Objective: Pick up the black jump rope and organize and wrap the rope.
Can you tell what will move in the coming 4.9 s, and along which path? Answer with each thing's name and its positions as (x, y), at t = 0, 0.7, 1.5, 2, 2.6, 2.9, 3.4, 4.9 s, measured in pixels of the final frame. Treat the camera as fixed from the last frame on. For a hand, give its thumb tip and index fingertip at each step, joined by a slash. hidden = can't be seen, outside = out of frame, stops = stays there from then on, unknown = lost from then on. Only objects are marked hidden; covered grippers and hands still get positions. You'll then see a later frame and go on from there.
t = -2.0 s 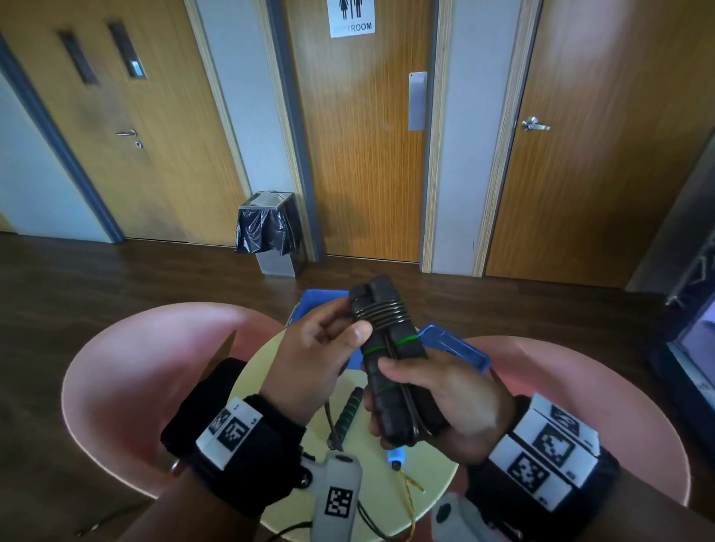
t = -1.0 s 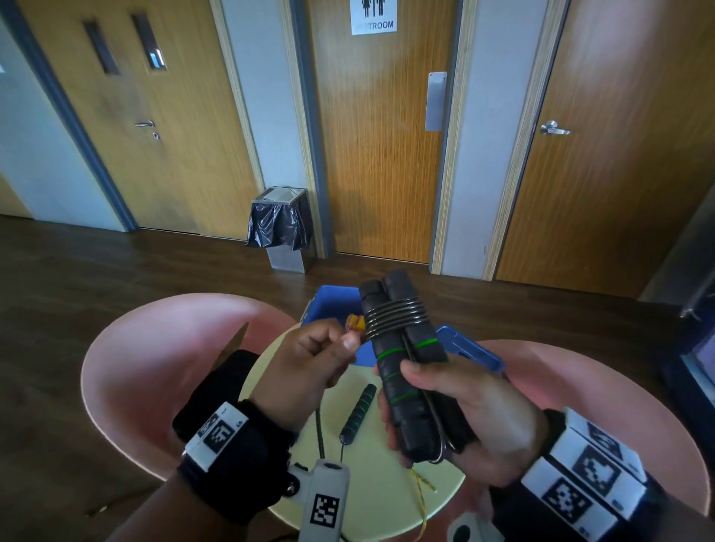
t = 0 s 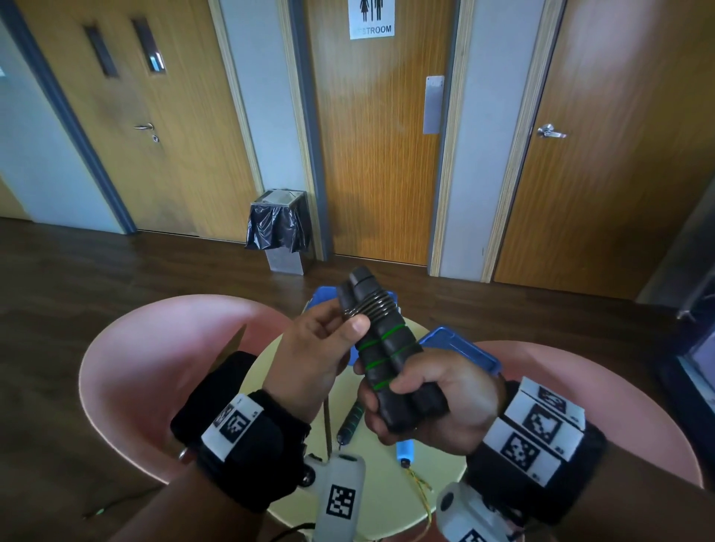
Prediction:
black jump rope with thick green-striped handles: (389, 349) (416, 345) (393, 350) (278, 339) (129, 363) (109, 367) (98, 360) (88, 349)
left hand: (361, 319)/(371, 312) (374, 321)/(385, 321) (372, 317)/(402, 327) (257, 322)/(273, 284) (110, 337)/(163, 303) (80, 338)/(78, 356) (81, 331)/(79, 358) (78, 329)/(113, 310)
right hand: (392, 392)/(356, 370) (429, 384)/(382, 366) (388, 355)/(339, 368) (259, 384)/(274, 367) (84, 383)/(70, 376) (72, 392)/(69, 381) (54, 391)/(51, 377) (44, 387)/(55, 374)

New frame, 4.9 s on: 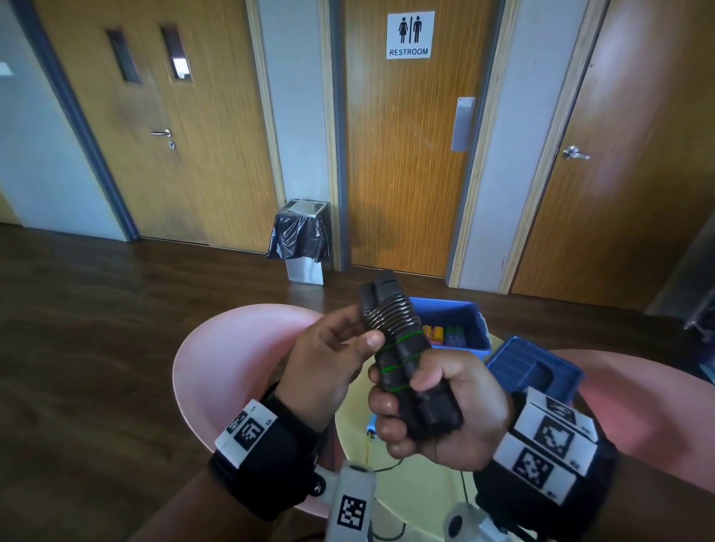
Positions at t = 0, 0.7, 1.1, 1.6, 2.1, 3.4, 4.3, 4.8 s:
black jump rope with thick green-striped handles: (406, 354) (454, 348) (558, 327) (678, 346) (664, 347) (707, 335) (658, 326) (681, 323)
left hand: (382, 335)/(389, 317) (432, 313)/(436, 315) (560, 313)/(553, 308) (667, 331)/(633, 311) (667, 335)/(622, 298) (687, 311)/(632, 323) (654, 315)/(604, 279) (646, 307)/(594, 286)
right hand: (412, 391)/(379, 379) (450, 352)/(417, 370) (548, 372)/(560, 360) outside/(653, 366) (689, 381)/(629, 373) outside/(683, 342) (702, 372)/(627, 362) outside/(672, 354)

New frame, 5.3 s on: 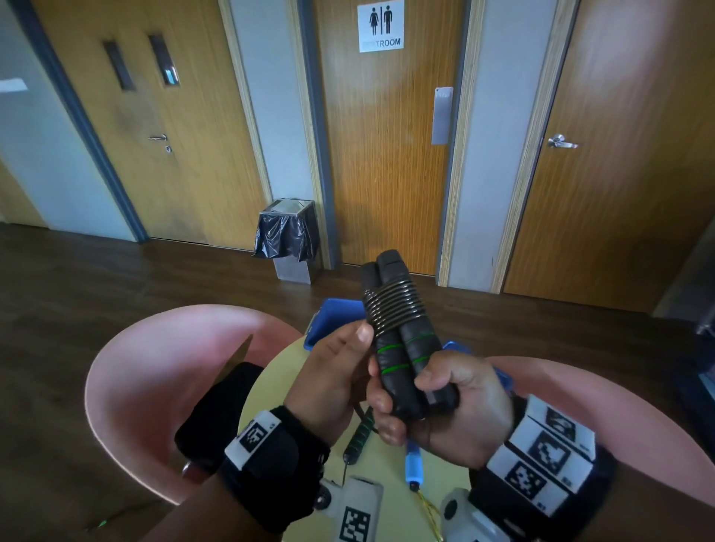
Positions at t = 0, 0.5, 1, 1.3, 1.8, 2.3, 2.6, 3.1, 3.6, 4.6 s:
black jump rope with thick green-striped handles: (404, 336) (253, 327) (181, 333) (154, 333) (141, 330) (182, 321) (157, 325) (160, 333) (185, 319) (150, 355)
left hand: (377, 329)/(371, 369) (222, 298)/(295, 302) (164, 320)/(198, 294) (140, 325)/(174, 285) (97, 310)/(192, 299) (177, 320)/(187, 298) (134, 317)/(186, 275) (161, 325)/(173, 288) (180, 320)/(175, 270) (128, 349)/(182, 299)
right hand: (414, 383)/(372, 371) (244, 334)/(194, 351) (151, 396)/(172, 377) (106, 401)/(117, 385) (113, 346)/(81, 360) (164, 368)/(189, 360) (112, 375)/(138, 370) (133, 363)/(127, 375) (170, 374)/(204, 331) (113, 400)/(106, 395)

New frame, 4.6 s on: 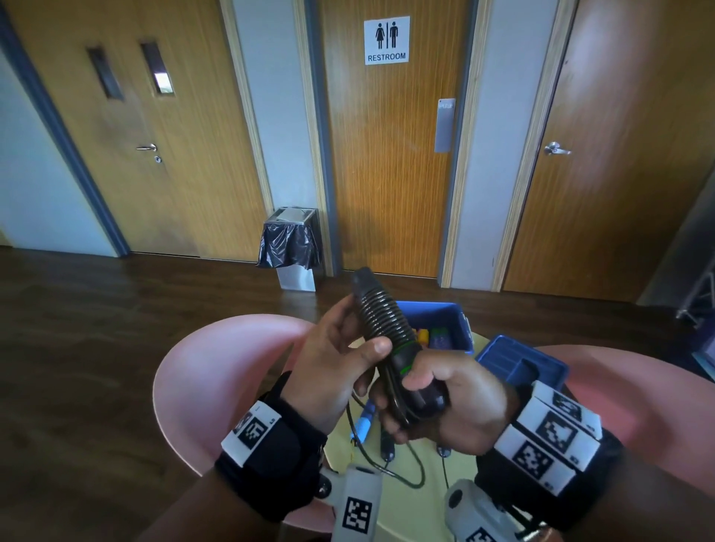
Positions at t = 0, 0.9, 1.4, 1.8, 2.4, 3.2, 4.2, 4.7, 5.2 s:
black jump rope with thick green-striped handles: (399, 346) (549, 324) (630, 315) (647, 320) (529, 314) (376, 315) (399, 317) (511, 296) (589, 303)
left hand: (398, 340)/(377, 296) (524, 334)/(506, 307) (576, 332)/(590, 354) (601, 329)/(581, 352) (532, 308)/(523, 308) (395, 319)/(376, 291) (412, 314)/(396, 296) (490, 309)/(472, 328) (577, 320)/(554, 332)
right hand: (399, 387)/(362, 387) (543, 326)/(528, 351) (636, 311)/(623, 336) (648, 314)/(636, 337) (540, 297)/(510, 335) (375, 362)/(353, 353) (402, 359)/(382, 359) (511, 327)/(484, 325) (615, 341)/(569, 343)

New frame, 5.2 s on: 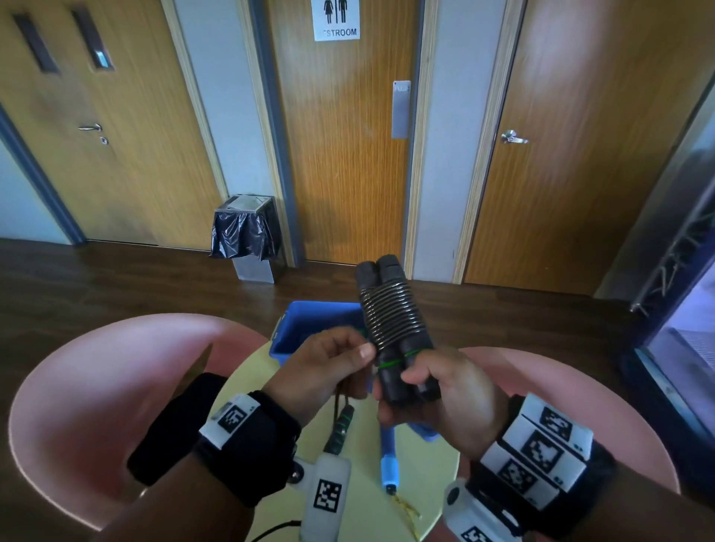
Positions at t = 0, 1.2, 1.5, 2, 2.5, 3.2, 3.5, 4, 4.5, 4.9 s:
black jump rope with thick green-striped handles: (395, 327) (342, 392) (340, 403) (346, 369) (367, 376) (284, 394) (197, 371) (133, 348) (141, 341) (110, 340)
left hand: (375, 349)/(366, 359) (351, 370)/(361, 387) (346, 368)/(376, 395) (359, 350)/(346, 362) (379, 358)/(372, 353) (283, 365)/(292, 376) (188, 335)/(224, 345) (138, 311)/(164, 335) (145, 310)/(154, 332) (128, 309)/(164, 313)
right hand: (400, 379)/(368, 375) (380, 369)/(394, 382) (361, 369)/(370, 342) (399, 367)/(394, 382) (425, 362)/(437, 378) (332, 311)/(339, 331) (219, 405)/(234, 369) (67, 436)/(160, 339) (104, 401)/(152, 350) (68, 401)/(118, 351)

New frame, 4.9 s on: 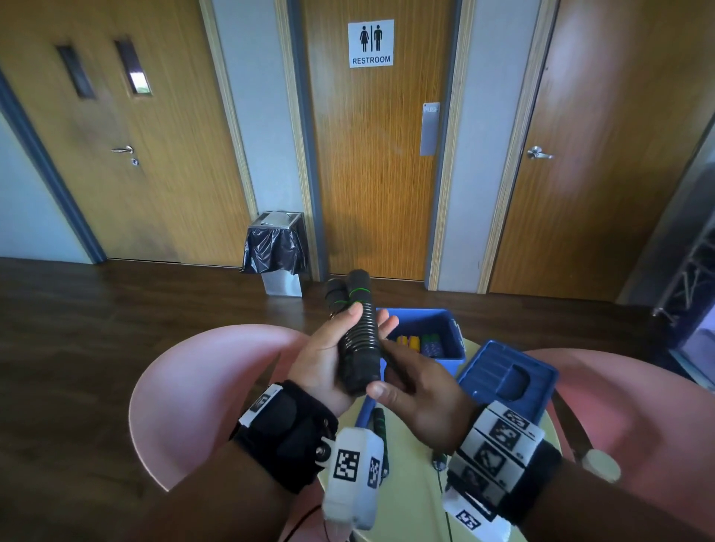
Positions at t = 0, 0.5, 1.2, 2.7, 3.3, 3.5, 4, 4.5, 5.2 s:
black jump rope with thick green-striped handles: (356, 332) (314, 310) (307, 307) (303, 318) (337, 343) (336, 339) (345, 360) (435, 347) (538, 330)
left hand: (363, 305)/(381, 309) (332, 285)/(326, 293) (327, 282)/(309, 287) (339, 317)/(327, 315) (357, 360)/(344, 336) (363, 364)/(348, 341) (368, 354)/(348, 341) (461, 340)/(456, 333) (551, 371)/(533, 338)
right hand: (369, 379)/(359, 342) (356, 387)/(366, 362) (344, 350)/(333, 369) (348, 336)/(349, 369) (363, 373)/(362, 376) (359, 377)/(356, 386) (371, 372)/(378, 380) (448, 343)/(452, 305) (540, 344)/(542, 324)

